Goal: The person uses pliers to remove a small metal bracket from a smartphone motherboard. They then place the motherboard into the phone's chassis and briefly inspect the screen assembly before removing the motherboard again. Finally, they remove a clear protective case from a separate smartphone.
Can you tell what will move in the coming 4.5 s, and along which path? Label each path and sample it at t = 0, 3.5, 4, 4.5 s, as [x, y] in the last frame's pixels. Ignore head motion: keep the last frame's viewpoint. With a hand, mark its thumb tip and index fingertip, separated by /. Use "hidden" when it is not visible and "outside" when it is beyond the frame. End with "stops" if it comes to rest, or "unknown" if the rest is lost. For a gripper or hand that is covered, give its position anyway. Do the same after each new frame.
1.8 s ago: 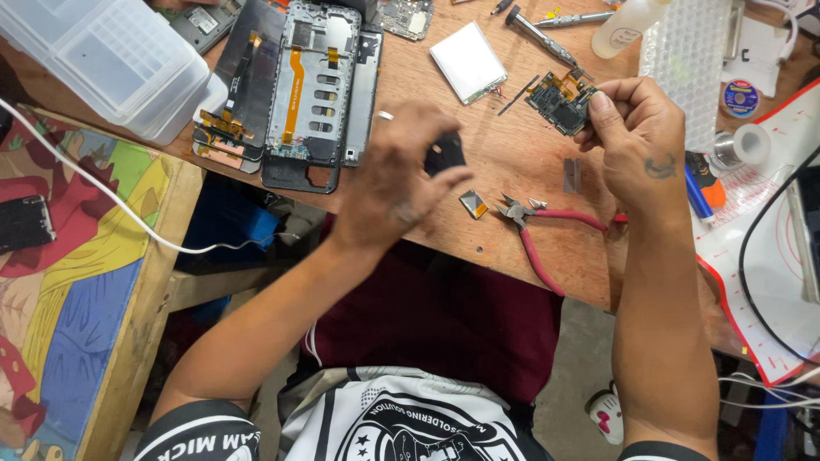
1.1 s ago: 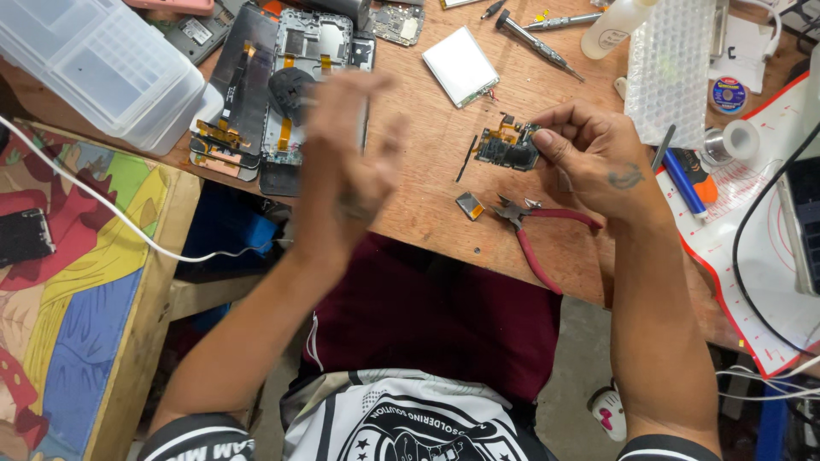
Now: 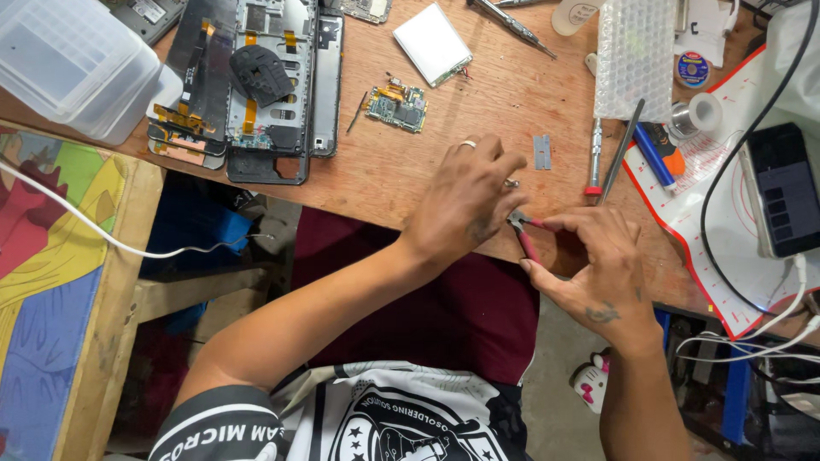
tiny metal bracket: [510, 184] [562, 220] [563, 218] [560, 230]
right hand: [530, 266]/[547, 225] [562, 232]/[572, 221] [566, 232]/[575, 222] [565, 238]/[570, 230]

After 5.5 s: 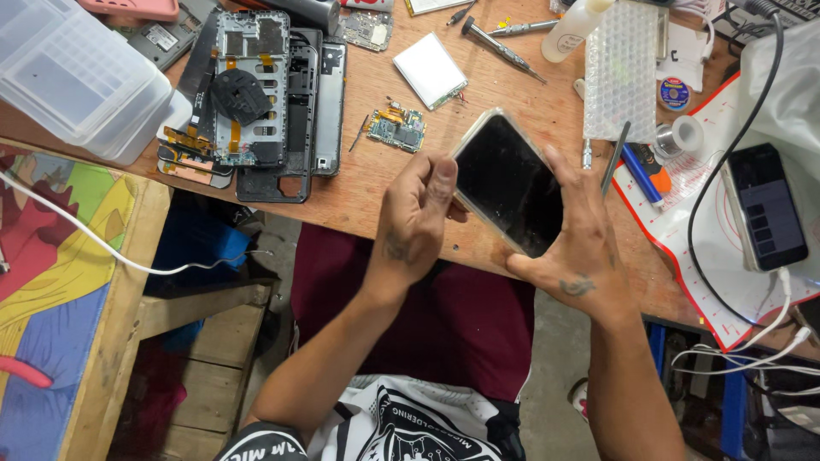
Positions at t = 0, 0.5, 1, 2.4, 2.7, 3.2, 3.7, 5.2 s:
dark gray iPhone: [510, 183] [513, 208] [518, 214] [518, 228] [514, 211] [518, 205] [526, 208] [517, 204]
yellowish clear phone back case: [510, 183] [513, 208] [513, 213] [512, 225] [507, 209] [513, 203] [522, 206] [512, 199]
clear phone front frame case: [510, 183] [513, 208] [518, 214] [518, 228] [514, 211] [518, 205] [526, 208] [517, 204]
left hand: [457, 169]/[465, 183] [449, 182]/[455, 215] [451, 212]/[475, 202] [460, 255]/[463, 233] [458, 206]/[469, 190] [482, 221]/[481, 178] [491, 222]/[488, 177] [460, 180]/[476, 154]
right hand: [516, 255]/[552, 148] [527, 270]/[550, 164] [514, 281]/[542, 172] [537, 266]/[548, 182] [508, 277]/[540, 176] [488, 267]/[559, 177] [482, 262]/[577, 182] [479, 264]/[567, 174]

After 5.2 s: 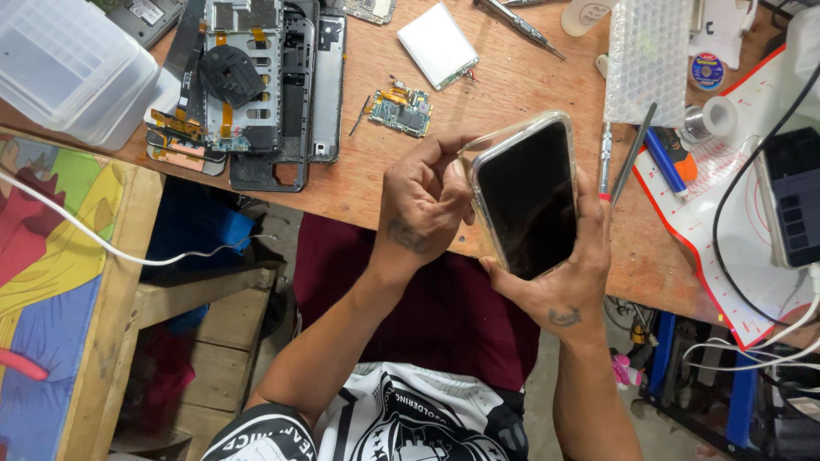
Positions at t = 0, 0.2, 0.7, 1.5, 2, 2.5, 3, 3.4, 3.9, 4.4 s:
dark gray iPhone: [527, 197] [524, 200] [505, 221] [673, 204] [601, 197] [559, 212] [543, 196] [541, 201] [560, 217] [646, 207]
yellowish clear phone back case: [521, 195] [520, 197] [505, 218] [512, 217] [491, 216] [480, 210] stops
clear phone front frame case: [527, 197] [524, 200] [505, 221] [673, 204] [601, 197] [559, 212] [532, 195] [535, 187] [488, 161] [507, 181]
left hand: [466, 171]/[483, 143] [471, 164]/[491, 148] [467, 150]/[487, 185] [451, 169]/[471, 169] [443, 180]/[431, 132] [508, 213]/[526, 216] [492, 207]/[512, 221] [514, 230]/[520, 216] [447, 168]/[455, 150] [442, 157]/[463, 136]
right hand: [484, 260]/[581, 166] [493, 268]/[567, 165] [510, 282]/[539, 174] [680, 242]/[735, 125] [712, 175]/[639, 124] [652, 152]/[577, 134] [576, 186]/[526, 181] [541, 235]/[558, 143] [588, 226]/[544, 144] [676, 219]/[646, 152]

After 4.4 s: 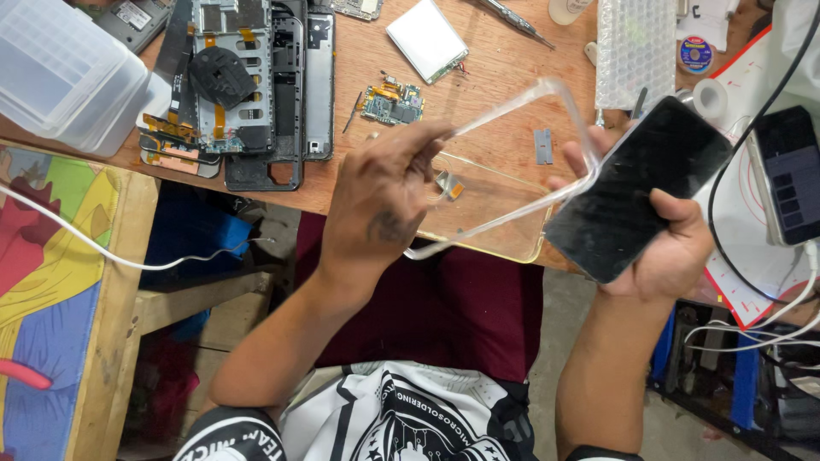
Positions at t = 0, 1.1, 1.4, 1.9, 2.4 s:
dark gray iPhone: [638, 190] [623, 205] [585, 201] [568, 208] [558, 190]
yellowish clear phone back case: [484, 207] [412, 200] [39, 235] outside hidden
clear phone front frame case: [493, 169] [405, 197] [44, 229] outside hidden
left hand: [428, 147]/[447, 126] [421, 267]/[373, 138] [138, 289]/outside outside [244, 266]/[162, 224]
right hand: [668, 200]/[636, 134] [648, 211]/[621, 160] [610, 206]/[583, 160] [595, 204]/[562, 160] [591, 162]/[545, 133]

